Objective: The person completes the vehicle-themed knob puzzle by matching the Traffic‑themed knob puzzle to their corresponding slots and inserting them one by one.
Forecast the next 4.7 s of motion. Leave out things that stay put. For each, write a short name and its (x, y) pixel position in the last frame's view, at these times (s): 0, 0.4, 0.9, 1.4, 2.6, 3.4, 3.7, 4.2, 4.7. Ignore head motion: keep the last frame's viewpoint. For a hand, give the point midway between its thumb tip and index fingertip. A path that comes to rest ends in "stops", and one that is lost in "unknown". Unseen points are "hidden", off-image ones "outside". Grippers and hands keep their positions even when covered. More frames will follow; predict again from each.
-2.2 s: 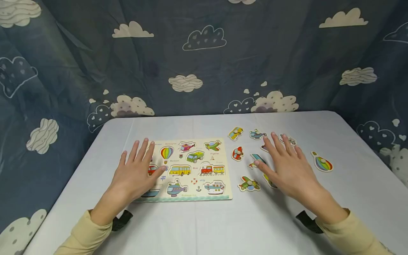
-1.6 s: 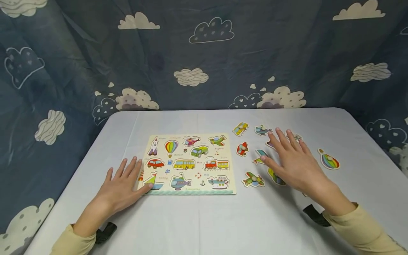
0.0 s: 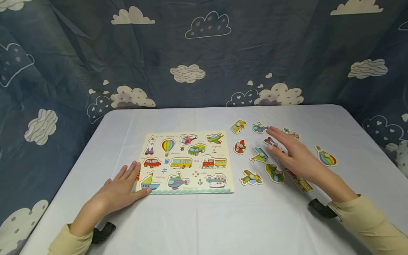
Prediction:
right hand: (271, 139) (266, 135) (264, 122) (274, 125) (281, 144) (280, 143) (280, 143) (279, 143) (276, 143)

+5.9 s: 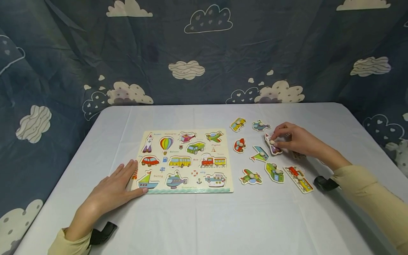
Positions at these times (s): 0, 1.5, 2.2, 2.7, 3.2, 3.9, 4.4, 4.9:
white and purple rocket puzzle piece: (273, 144) (240, 142) (220, 142) (207, 139) (193, 138) (167, 138) (154, 140) (147, 143)
right hand: (277, 144) (245, 140) (225, 141) (213, 137) (199, 136) (175, 136) (162, 138) (155, 140)

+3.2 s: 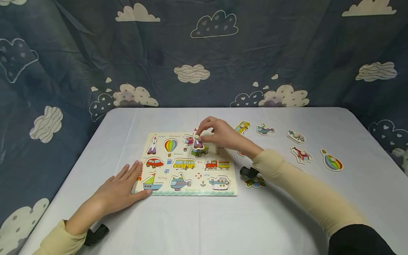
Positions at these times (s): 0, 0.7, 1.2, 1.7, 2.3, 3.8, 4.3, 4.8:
white and purple rocket puzzle piece: (198, 140) (172, 140) (159, 142) (152, 145) stops
right hand: (204, 138) (179, 138) (167, 139) (159, 141) (159, 144) (178, 127) (206, 121) (234, 126)

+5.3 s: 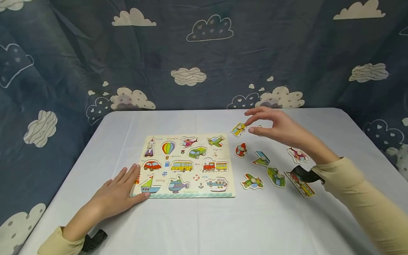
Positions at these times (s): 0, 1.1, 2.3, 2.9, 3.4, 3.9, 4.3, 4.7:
rainbow hot-air balloon puzzle piece: (327, 162) (327, 162) (327, 162) (328, 161) (326, 156) (321, 156) (321, 155) (313, 149)
right hand: (252, 130) (301, 134) (332, 159) (331, 160) (330, 155) (324, 157) (325, 156) (317, 150)

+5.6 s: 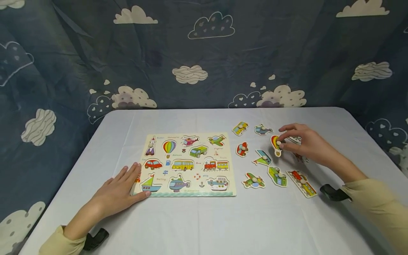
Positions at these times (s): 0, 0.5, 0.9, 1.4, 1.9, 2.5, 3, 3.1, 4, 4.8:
rainbow hot-air balloon puzzle piece: (277, 143) (256, 142) (241, 139) (224, 138) (207, 137) (187, 140) (174, 143) (173, 144) (169, 147) (169, 147)
right hand: (283, 145) (263, 144) (248, 142) (231, 139) (214, 138) (193, 141) (181, 144) (180, 144) (174, 148) (175, 146)

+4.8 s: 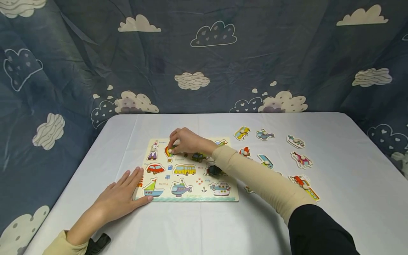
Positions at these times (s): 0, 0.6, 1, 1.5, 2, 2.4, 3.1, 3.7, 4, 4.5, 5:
right hand: (177, 150) (184, 141) (195, 135) (214, 132) (236, 131) (251, 131) (282, 137) (310, 147) (311, 153) (307, 158) (306, 159)

